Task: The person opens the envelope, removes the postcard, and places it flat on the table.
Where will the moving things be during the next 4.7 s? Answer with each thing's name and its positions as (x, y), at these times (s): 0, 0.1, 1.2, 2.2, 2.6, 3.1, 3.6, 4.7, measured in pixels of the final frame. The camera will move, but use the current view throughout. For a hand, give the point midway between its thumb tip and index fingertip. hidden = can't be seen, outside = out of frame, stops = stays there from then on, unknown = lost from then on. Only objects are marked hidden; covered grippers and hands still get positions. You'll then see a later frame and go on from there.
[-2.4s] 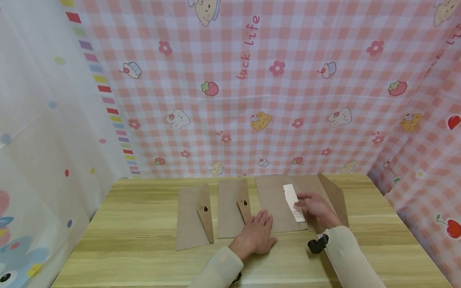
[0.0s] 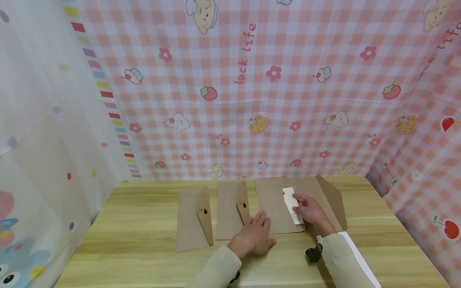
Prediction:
cream postcard with red Chinese text: (292, 206) (292, 205) (292, 205) (293, 204) (293, 204) (295, 203) (297, 203) (306, 202)
right hand: (290, 199) (290, 199) (291, 198) (294, 197) (294, 197) (295, 196) (300, 195) (309, 196)

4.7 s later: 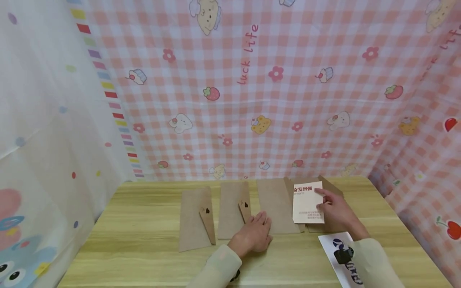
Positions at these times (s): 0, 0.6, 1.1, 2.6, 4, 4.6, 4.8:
cream postcard with red Chinese text: (308, 202) (312, 206) (311, 211) (307, 226) (305, 251) (305, 255) (305, 256)
right hand: (311, 196) (315, 199) (314, 202) (309, 214) (306, 234) stops

